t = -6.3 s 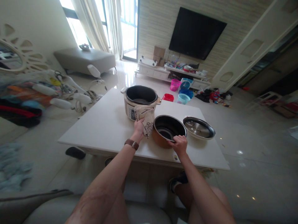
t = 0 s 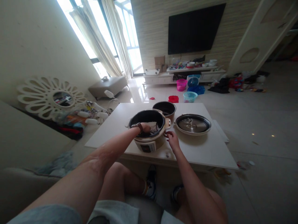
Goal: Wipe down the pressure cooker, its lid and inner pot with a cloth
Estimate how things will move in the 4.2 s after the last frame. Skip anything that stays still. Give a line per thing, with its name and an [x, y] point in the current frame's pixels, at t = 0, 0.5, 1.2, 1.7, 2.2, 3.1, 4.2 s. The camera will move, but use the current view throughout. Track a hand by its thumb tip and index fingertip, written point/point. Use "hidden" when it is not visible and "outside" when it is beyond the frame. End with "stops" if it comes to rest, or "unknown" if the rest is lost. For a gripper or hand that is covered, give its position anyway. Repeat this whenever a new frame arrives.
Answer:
beige patterned cloth: [152, 128] [147, 123] [141, 129] [146, 132] [154, 114] [144, 120] [157, 114]
left hand: [150, 133]/[151, 133] [151, 123]/[151, 122] [141, 126]/[143, 126] [148, 134]/[148, 131] [161, 118]/[161, 115] [142, 127]/[143, 128] [162, 123]/[162, 120]

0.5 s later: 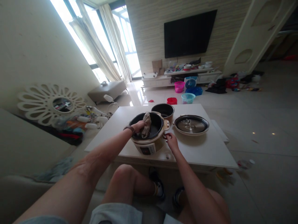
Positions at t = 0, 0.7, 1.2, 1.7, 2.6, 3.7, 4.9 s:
beige patterned cloth: [146, 126] [140, 132] [146, 134] [153, 116] [142, 123] [155, 116] [150, 119]
left hand: [150, 125]/[150, 124] [140, 129]/[142, 128] [147, 136]/[147, 134] [159, 120]/[159, 117] [141, 130]/[142, 131] [161, 125]/[161, 122] [159, 116]/[159, 116]

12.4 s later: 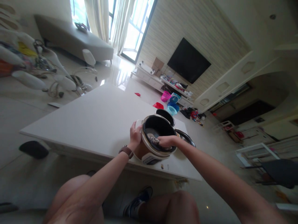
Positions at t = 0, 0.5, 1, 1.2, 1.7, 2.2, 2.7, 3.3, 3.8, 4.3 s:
beige patterned cloth: [154, 141] [155, 137] [157, 128] [157, 129] [157, 138] [154, 119] [164, 145] [162, 133] [158, 129] [195, 132]
right hand: [160, 148]/[156, 148] [157, 146]/[153, 145] [160, 130]/[153, 134] [160, 133]/[154, 136] [156, 141]/[151, 141] [151, 121]/[151, 116] [173, 143]/[169, 145] [163, 136]/[163, 138] [162, 133]/[159, 128] [202, 141]/[200, 136]

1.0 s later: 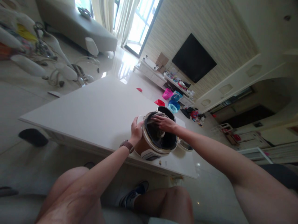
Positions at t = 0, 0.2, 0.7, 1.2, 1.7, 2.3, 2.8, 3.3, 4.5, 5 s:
beige patterned cloth: [157, 124] [158, 126] [158, 135] [156, 116] [164, 142] [162, 130] [159, 126] [196, 132] [168, 156] [168, 156]
cream and gold pressure cooker body: [157, 136] [156, 136] [156, 135] [156, 136] [156, 136] [157, 136] [155, 137] [156, 136] [154, 135] [151, 134]
left hand: [143, 120]/[143, 119] [143, 121]/[143, 119] [143, 120]/[143, 119] [143, 121]/[143, 119] [143, 120]/[142, 118] [143, 120]/[143, 119] [143, 120]/[142, 118] [143, 120]/[142, 119] [143, 120]/[142, 120] [140, 114]/[139, 114]
right hand: [160, 127]/[154, 130] [161, 130]/[155, 132] [157, 138]/[151, 138] [152, 118]/[152, 112] [173, 141]/[168, 143] [164, 133]/[163, 135] [163, 130]/[160, 125] [203, 141]/[201, 135] [179, 138]/[178, 139] [173, 139]/[173, 140]

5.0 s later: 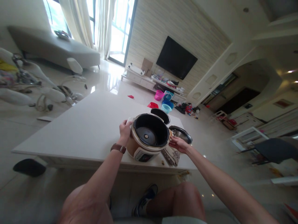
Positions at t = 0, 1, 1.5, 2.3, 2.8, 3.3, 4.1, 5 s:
copper-colored inner pot: [161, 116] [161, 116] [161, 116] [161, 116] [161, 116] [168, 109] [182, 96] [148, 112]
cream and gold pressure cooker body: [149, 137] [122, 122] [122, 121] [138, 127] [141, 127] stops
left hand: [133, 121]/[132, 121] [104, 125]/[99, 123] [114, 127]/[104, 124] [133, 136]/[127, 131] [121, 123]/[118, 121] [123, 121]/[123, 123] [124, 121]/[117, 116] [124, 121]/[118, 115]
right hand: [169, 137]/[170, 138] [146, 120]/[145, 122] [145, 120]/[144, 122] [160, 125]/[159, 128] [167, 125]/[166, 128] unknown

